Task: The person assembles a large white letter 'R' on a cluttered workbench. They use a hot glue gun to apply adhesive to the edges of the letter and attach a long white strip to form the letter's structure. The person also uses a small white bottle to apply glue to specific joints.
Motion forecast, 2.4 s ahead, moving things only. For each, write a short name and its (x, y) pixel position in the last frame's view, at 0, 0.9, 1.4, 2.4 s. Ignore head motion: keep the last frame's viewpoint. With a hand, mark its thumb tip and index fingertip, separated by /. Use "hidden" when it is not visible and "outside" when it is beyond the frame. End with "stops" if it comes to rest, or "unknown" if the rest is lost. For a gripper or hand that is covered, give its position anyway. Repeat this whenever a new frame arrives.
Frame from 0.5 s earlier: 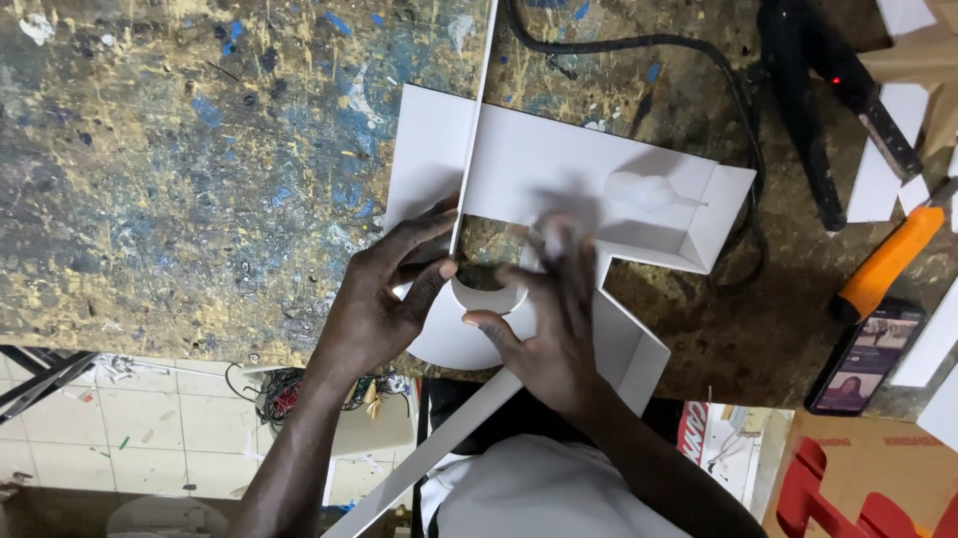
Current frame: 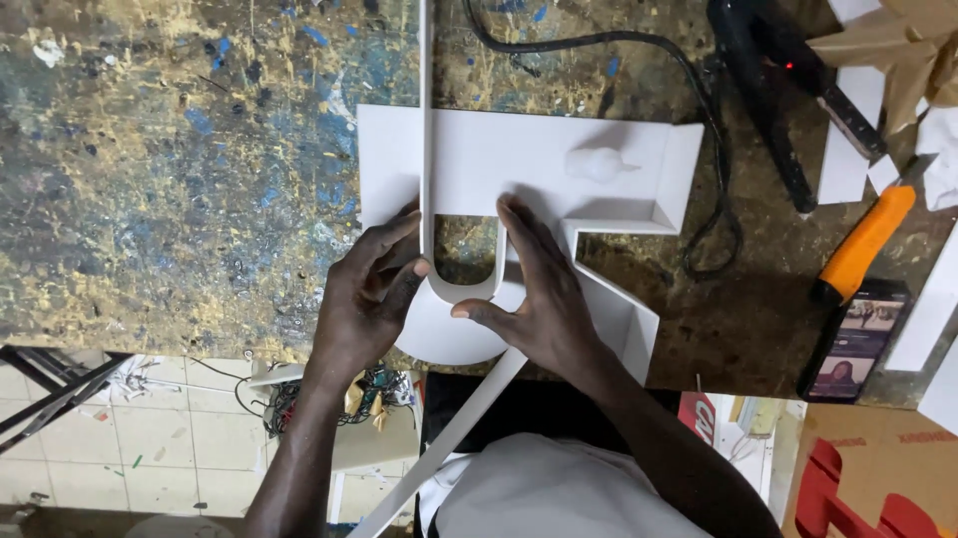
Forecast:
right hand: (451, 314)/(502, 205) (456, 315)/(488, 206) (441, 306)/(427, 248) (451, 309)/(429, 241)

